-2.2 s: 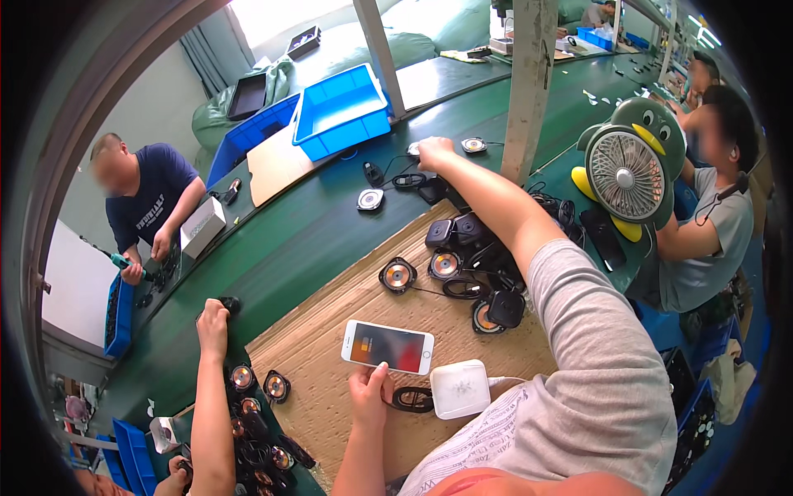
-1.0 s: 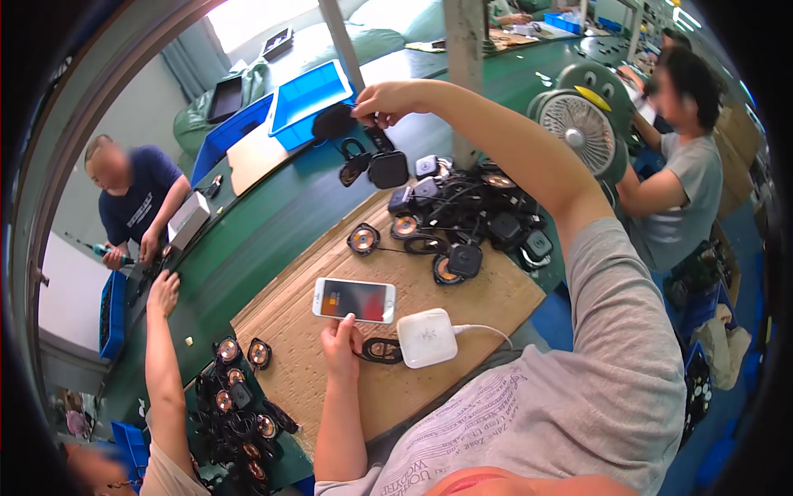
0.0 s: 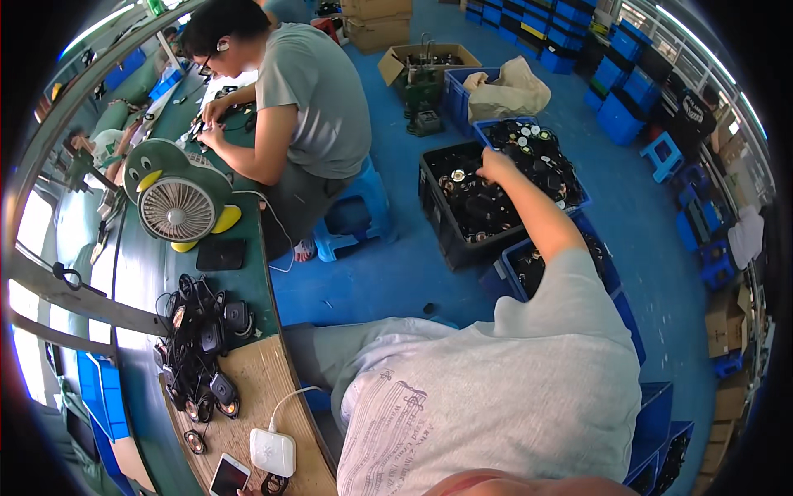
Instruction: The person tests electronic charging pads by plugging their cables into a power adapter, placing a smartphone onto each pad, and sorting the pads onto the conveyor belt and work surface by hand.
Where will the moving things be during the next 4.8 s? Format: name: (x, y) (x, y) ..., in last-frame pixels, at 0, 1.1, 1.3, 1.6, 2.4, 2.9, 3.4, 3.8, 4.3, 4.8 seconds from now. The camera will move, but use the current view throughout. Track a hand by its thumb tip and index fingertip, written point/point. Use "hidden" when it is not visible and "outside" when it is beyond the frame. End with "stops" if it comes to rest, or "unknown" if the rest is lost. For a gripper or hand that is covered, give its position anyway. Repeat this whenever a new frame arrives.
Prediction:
white smartphone: (229, 477) (229, 482) (211, 461) (226, 466) stops
black charging pad with coiled cable: hidden (241, 489) (240, 495) outside outside outside hidden hidden hidden hidden
black charging pad with coiled cable: hidden hidden hidden hidden hidden hidden hidden (127, 432) outside outside
left hand: (243, 471)/(251, 470) (247, 487)/(242, 484) outside outside outside outside (247, 487)/(265, 493) outside/(263, 495) (243, 493)/(239, 484) (250, 492)/(246, 489)
right hand: (479, 172)/(484, 167) (256, 470)/(206, 469) (243, 457)/(198, 452) (248, 453)/(213, 461) (283, 444)/(243, 451) (186, 354)/(174, 356) (179, 367)/(171, 366) (133, 430)/(117, 426) (243, 475)/(235, 484) (243, 474)/(232, 478)

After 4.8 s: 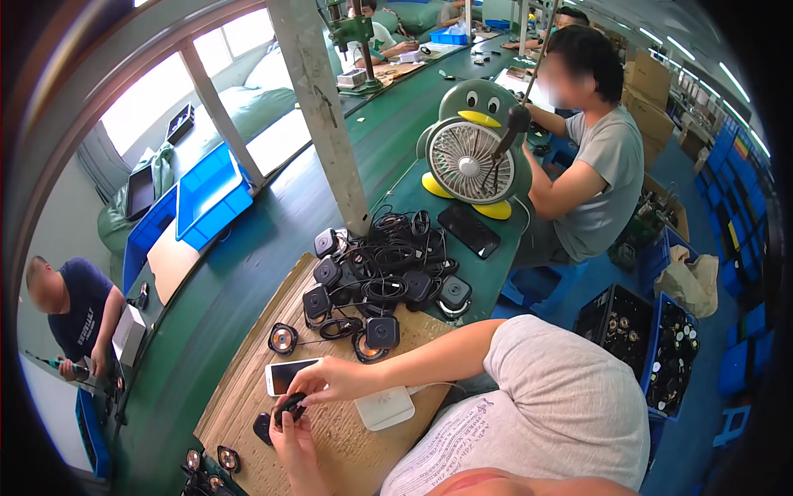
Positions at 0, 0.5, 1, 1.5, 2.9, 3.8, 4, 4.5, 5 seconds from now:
white square power adapter: (384, 404) (384, 404) (384, 404) (384, 404) (376, 404) (357, 422) stops
black charging pad with coiled cable: (266, 427) (266, 427) (267, 429) (272, 448) (281, 440) (291, 415) (285, 419) (274, 425) (270, 408)
left hand: (287, 413)/(281, 405) (289, 417)/(281, 406) (295, 415)/(284, 403) (305, 407)/(299, 403) (343, 425)/(333, 427) (233, 427)/(251, 416) (263, 429)/(256, 421) (288, 423)/(249, 410) (247, 409)/(254, 396)
right hand: (310, 401)/(293, 394) (312, 405)/(300, 400) (313, 401)/(304, 400) (311, 398)/(310, 397) (384, 416)/(350, 402) (341, 427)/(314, 416) (305, 392)/(286, 371) (307, 377)/(288, 354) (311, 374)/(291, 353)

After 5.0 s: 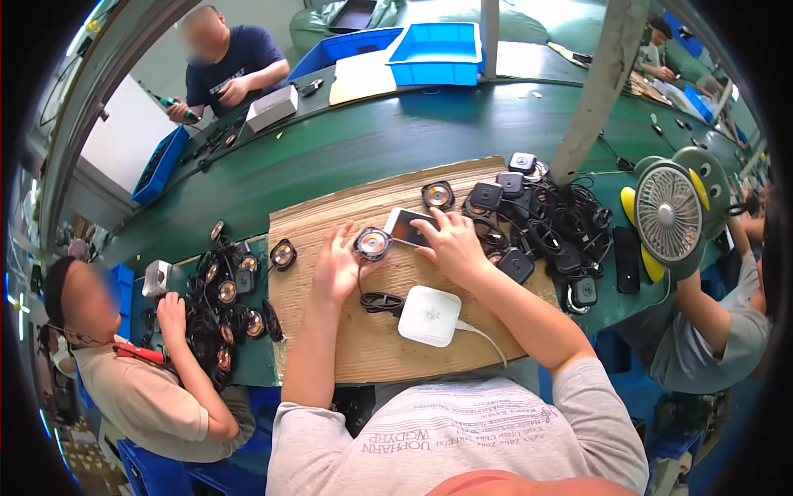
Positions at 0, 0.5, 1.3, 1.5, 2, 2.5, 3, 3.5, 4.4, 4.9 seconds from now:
white smartphone: (418, 229) (398, 228) (385, 247) (388, 247) (386, 247) (385, 247) (396, 235) (415, 240) stops
white square power adapter: (430, 315) (430, 315) (430, 315) (430, 315) (430, 315) (430, 315) (430, 315) (426, 320) (426, 306) (454, 310)
black charging pad with coiled cable: (372, 244) (375, 245) hidden hidden hidden hidden (358, 248) (329, 272) (350, 301) (263, 266)
left hand: (346, 230)/(359, 226) (387, 264)/(376, 229) (386, 258)/(387, 236) (388, 259)/(389, 237) unknown
right hand: (420, 249)/(422, 219) (409, 254)/(415, 215) (405, 272)/(400, 224) (407, 273)/(402, 224) (404, 272)/(401, 223) (403, 273)/(401, 223) (410, 267)/(412, 220) (430, 350)/(407, 305) (431, 336)/(420, 280) (464, 255)/(458, 216)

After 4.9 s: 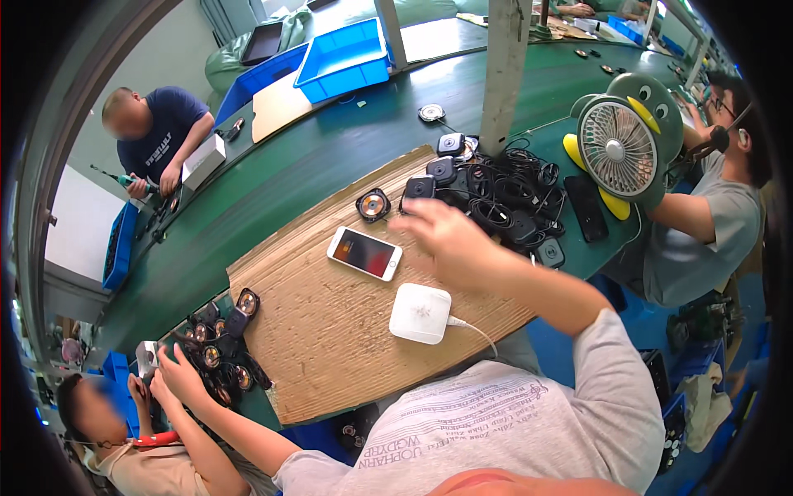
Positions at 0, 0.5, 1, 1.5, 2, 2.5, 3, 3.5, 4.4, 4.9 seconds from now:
white square power adapter: (420, 314) (420, 314) (420, 314) (420, 313) (412, 290) (410, 295) (422, 301) (418, 314) (404, 326) (405, 326)
black charging pad with coiled cable: (431, 113) (420, 103) (297, 277) (273, 314) (283, 338) (285, 340) (296, 323) (338, 312) (302, 277) (300, 268)
left hand: (189, 334)/(183, 327) (258, 319)/(253, 306) (348, 268)/(346, 249) (345, 282)/(342, 269) (357, 299)/(349, 283) (362, 307)/(358, 294) (373, 318)/(374, 306) (372, 326)/(379, 316) (325, 287)/(333, 269) (316, 281)/(313, 261)
right hand: (418, 254)/(400, 218) (416, 101)/(423, 102) (327, 243)/(329, 239) (429, 333)/(411, 303) (425, 296)/(409, 272) (425, 317)/(408, 284) (441, 327)/(417, 315) (438, 336)/(415, 325) (411, 327)/(388, 294) (391, 272)/(387, 251)

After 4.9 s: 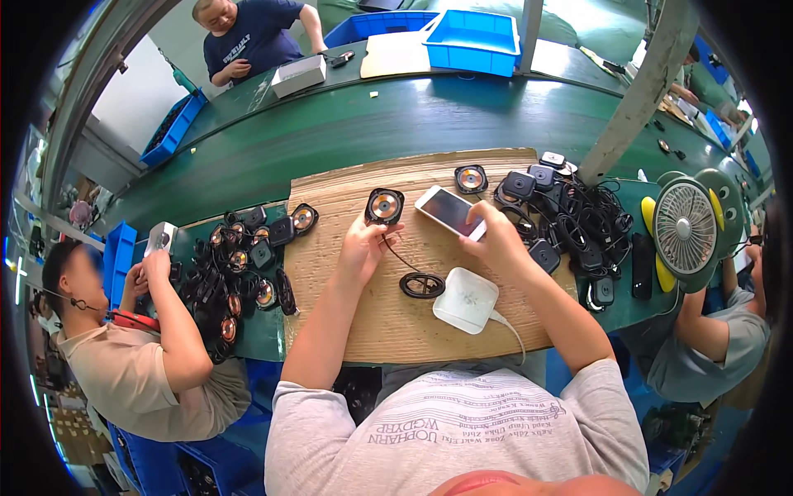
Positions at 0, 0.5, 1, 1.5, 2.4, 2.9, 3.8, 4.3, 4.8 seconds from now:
white smartphone: (451, 213) (427, 189) (398, 215) (399, 215) (397, 217) (399, 217) (434, 207) stops
black charging pad with coiled cable: (384, 206) (388, 213) hidden hidden hidden hidden (379, 217) (360, 205) hidden
left hand: (384, 227)/(386, 207) (392, 234)/(397, 214) (400, 227)/(405, 215) (400, 225)/(404, 216) (400, 229)/(403, 217) (399, 229)/(401, 217) (367, 226)/(359, 230) (299, 226)/(303, 211) (231, 231)/(220, 209)
right hand: (462, 247)/(467, 226) (438, 234)/(449, 215) (427, 250)/(426, 222) (429, 248)/(426, 198) (428, 250)/(427, 200) (428, 251)/(426, 201) (448, 233)/(455, 190) (456, 327)/(461, 281) (530, 246)/(537, 235)

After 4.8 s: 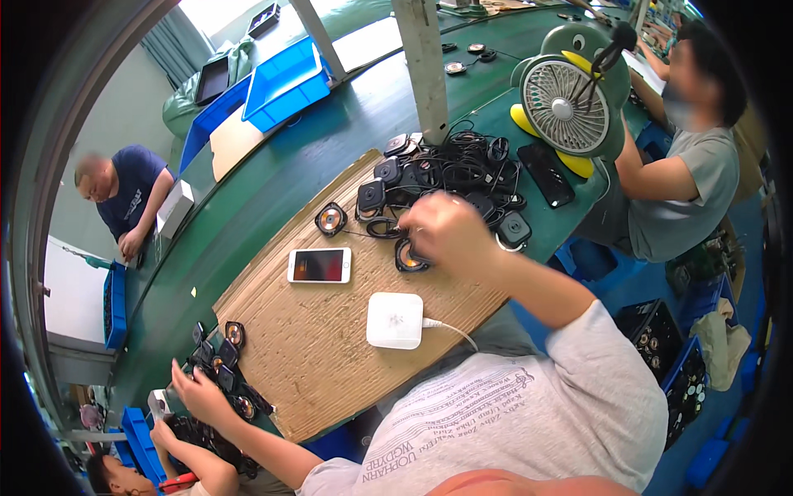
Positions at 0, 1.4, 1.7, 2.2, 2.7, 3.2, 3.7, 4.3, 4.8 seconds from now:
white square power adapter: (394, 320) (394, 320) (393, 321) (358, 295) (353, 297) (364, 295) (365, 316) (378, 316) (373, 312)
black charging pad with coiled cable: (330, 219) (306, 253) (269, 334) (279, 310) (283, 321) (272, 311) (279, 359) (286, 368) (289, 331)
left hand: (193, 375)/(175, 364) (310, 282)/(324, 271) (289, 301)/(291, 292) (304, 311)/(298, 303) (323, 308)/(313, 304) (318, 323)/(302, 314) (332, 336)/(311, 333) (343, 336)/(329, 332) (334, 331)/(325, 306)
right hand: (411, 242)/(411, 228) (349, 293)/(338, 277) (398, 327)/(370, 299) (362, 308)/(350, 278) (357, 291)/(344, 290) (371, 302)/(351, 282) (388, 335)/(348, 298) (401, 340)/(361, 303) (391, 335)/(359, 303)

